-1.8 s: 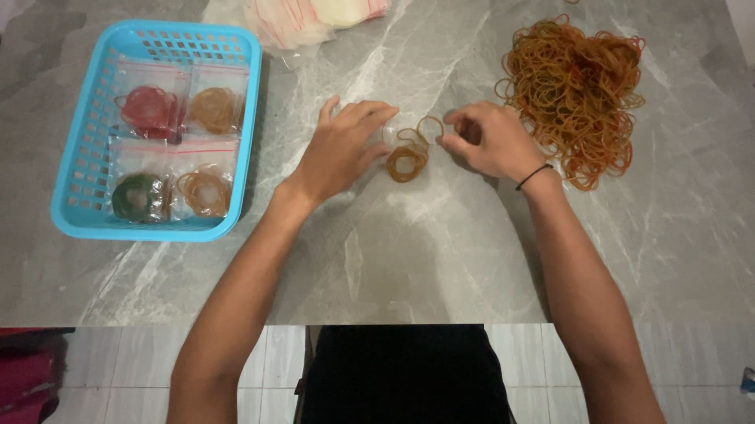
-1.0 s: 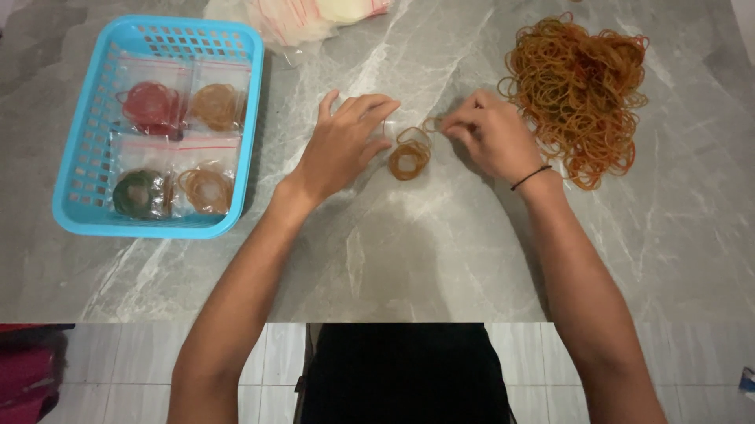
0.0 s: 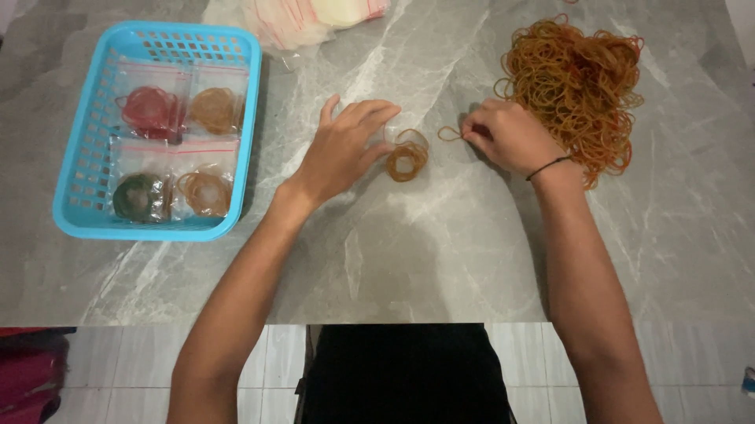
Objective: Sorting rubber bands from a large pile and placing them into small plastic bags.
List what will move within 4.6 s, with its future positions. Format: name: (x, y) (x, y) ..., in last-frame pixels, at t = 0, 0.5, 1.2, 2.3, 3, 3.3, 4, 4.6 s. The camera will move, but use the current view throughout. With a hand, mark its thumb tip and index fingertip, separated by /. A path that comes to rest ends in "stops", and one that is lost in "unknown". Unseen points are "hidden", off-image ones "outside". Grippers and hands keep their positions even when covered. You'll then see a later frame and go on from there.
tan rubber band: (451, 133) (434, 124) (415, 130) hidden hidden hidden hidden hidden
small bunch of rubber bands: (388, 133) (395, 135) hidden (400, 127) (400, 124) (399, 124) (404, 132) (401, 124)
left hand: (390, 147)/(400, 109) (396, 152)/(407, 109) (409, 164)/(418, 125) (405, 143)/(409, 97) (407, 144)/(408, 94) (406, 142)/(406, 90) (407, 147)/(416, 108) (404, 140)/(412, 100)
right hand: (463, 136)/(469, 134) (452, 130)/(463, 128) (417, 147)/(426, 140) (413, 145)/(400, 115) (410, 146)/(397, 115) (401, 149)/(392, 117) (404, 157)/(390, 125) (418, 123)/(413, 108)

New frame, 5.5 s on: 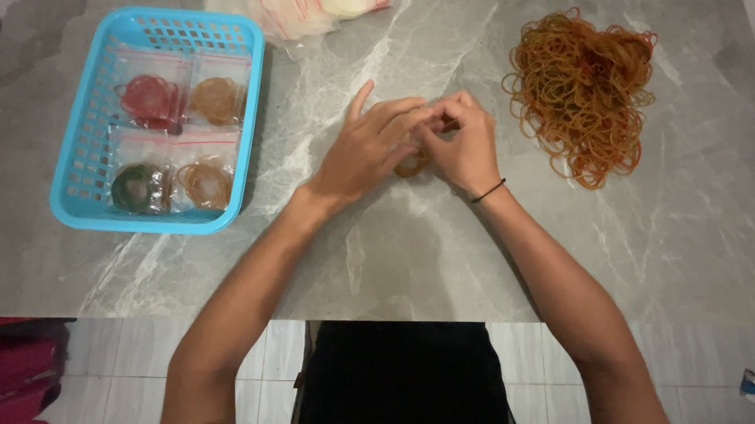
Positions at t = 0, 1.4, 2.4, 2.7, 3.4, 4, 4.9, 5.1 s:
tan rubber band: hidden hidden (419, 137) (432, 126) (442, 126) (437, 127) (420, 120) (413, 129)
left hand: (418, 146)/(431, 110) (418, 147)/(425, 105) (396, 142)/(406, 108) (397, 142)/(408, 107) (397, 142)/(410, 108) (403, 144)/(414, 104) (416, 147)/(421, 95) (413, 150)/(423, 102)
right hand: (417, 126)/(427, 120) (418, 121)/(419, 114) (436, 133)/(438, 143) (450, 118)/(453, 119) (455, 129)/(459, 122) (453, 125)/(459, 124) (429, 123)/(432, 124) (419, 130)/(423, 128)

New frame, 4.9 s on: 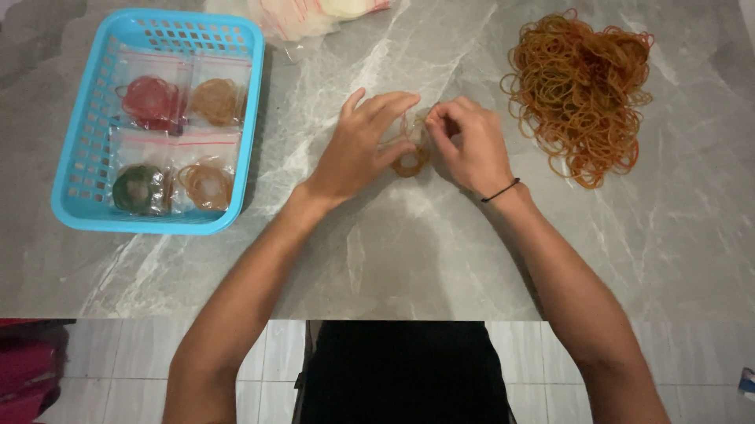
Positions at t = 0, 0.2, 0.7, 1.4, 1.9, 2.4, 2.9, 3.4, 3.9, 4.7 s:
tan rubber band: (420, 120) (413, 129) (407, 135) hidden hidden hidden hidden hidden hidden hidden
left hand: (416, 147)/(421, 95) (413, 149)/(422, 102) (411, 148)/(425, 106) (408, 133)/(415, 102) (412, 134)/(423, 108) (413, 135)/(421, 106) (413, 138)/(426, 113) (414, 143)/(425, 103) (417, 143)/(406, 88) (415, 143)/(421, 105)
right hand: (428, 123)/(431, 123) (419, 129)/(423, 128) (414, 132)/(416, 125) (426, 132)/(404, 110) (424, 154)/(393, 145) (422, 153)/(389, 137) (412, 153)/(403, 159) (407, 140)/(405, 136) (406, 135)/(392, 134) (407, 150)/(394, 135)

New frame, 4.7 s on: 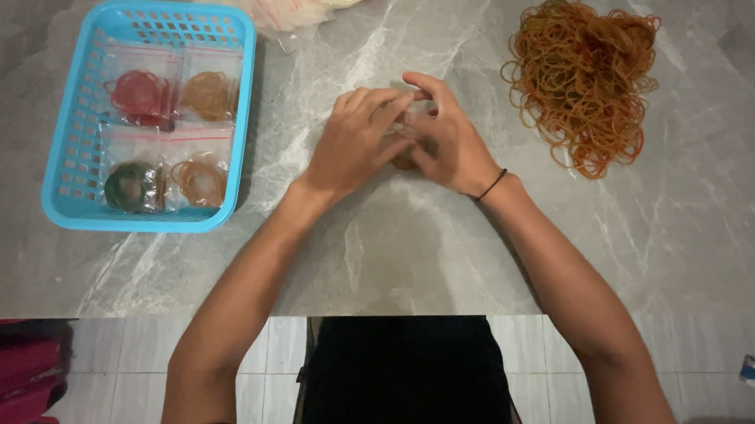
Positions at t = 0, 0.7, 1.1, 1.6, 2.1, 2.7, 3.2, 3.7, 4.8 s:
tan rubber band: hidden (412, 127) (427, 124) (427, 124) (425, 123) (406, 118) (394, 123) hidden hidden
left hand: (413, 135)/(418, 96) (385, 135)/(388, 88) (392, 138)/(391, 98) (396, 143)/(395, 103) (397, 142)/(396, 100) (408, 140)/(405, 98) (404, 142)/(411, 94) (401, 137)/(409, 95) (384, 139)/(390, 89)
right hand: (405, 143)/(391, 128) (434, 132)/(424, 130) (443, 127)/(443, 125) (441, 128)/(435, 112) (443, 114)/(450, 121) (424, 106)/(426, 110) (403, 124)/(407, 122) (422, 128)/(405, 120) (408, 139)/(403, 131)

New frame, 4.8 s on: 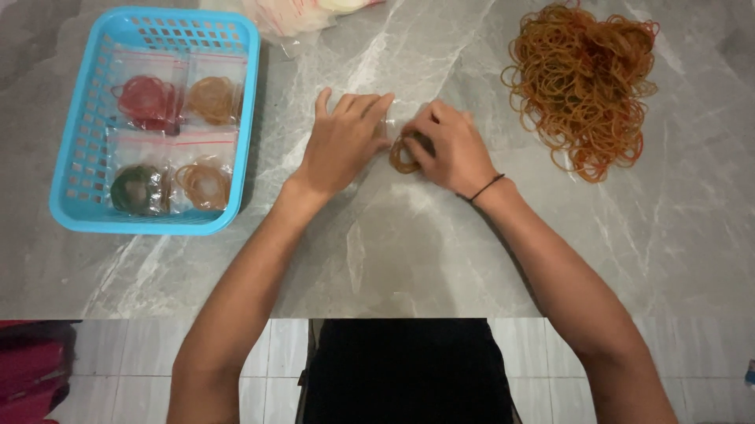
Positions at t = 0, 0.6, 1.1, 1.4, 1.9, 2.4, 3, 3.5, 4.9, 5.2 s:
tan rubber band: (408, 144) (440, 119) (441, 122) (435, 121) (429, 121) (417, 119) (412, 119) (405, 127) hidden hidden
small bunch of rubber bands: (386, 124) (386, 124) (392, 125) (395, 125) (398, 125) (400, 125) (401, 122) (402, 128) (398, 120) (398, 120)
left hand: (386, 142)/(392, 94) (388, 142)/(395, 92) (393, 144)/(402, 95) (395, 143)/(407, 95) (402, 146)/(404, 99) (407, 145)/(408, 100) (412, 144)/(407, 95) (408, 143)/(413, 97) (408, 133)/(409, 94) (405, 132)/(406, 91)
right hand: (409, 142)/(405, 135) (456, 107)/(459, 116) (452, 128)/(448, 112) (444, 120)/(448, 113) (442, 112)/(450, 118) (434, 114)/(435, 117) (432, 111)/(433, 117) (413, 121)/(412, 125) (428, 143)/(396, 117) (429, 136)/(402, 108)

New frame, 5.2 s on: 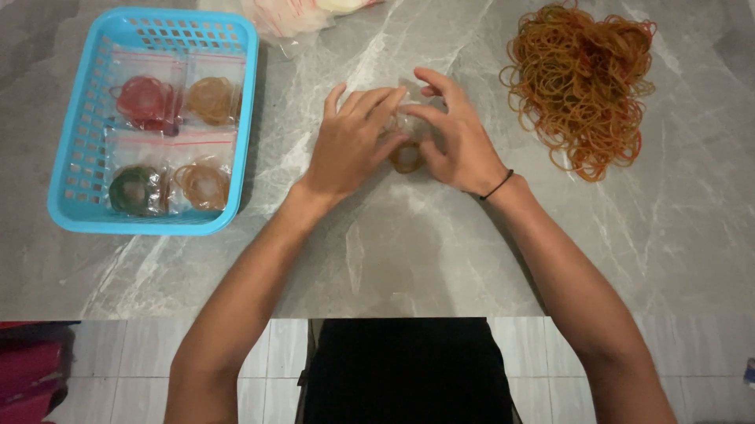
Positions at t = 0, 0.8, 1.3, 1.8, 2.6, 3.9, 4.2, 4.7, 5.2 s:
tan rubber band: hidden hidden hidden hidden (420, 120) (429, 133) (429, 124) (418, 125) (410, 125)
left hand: (403, 132)/(404, 91) (406, 138)/(413, 100) (404, 140)/(411, 93) (390, 131)/(387, 90) (386, 134)/(389, 90) (400, 140)/(402, 96) (398, 145)/(399, 101) (407, 145)/(413, 102) (407, 146)/(418, 98)
right hand: (428, 136)/(400, 108) (430, 140)/(395, 104) (421, 143)/(397, 130) (419, 154)/(412, 147) (429, 123)/(424, 117) (445, 133)/(456, 130) (452, 124)/(457, 124) (432, 126)/(436, 128) (411, 131)/(417, 127)

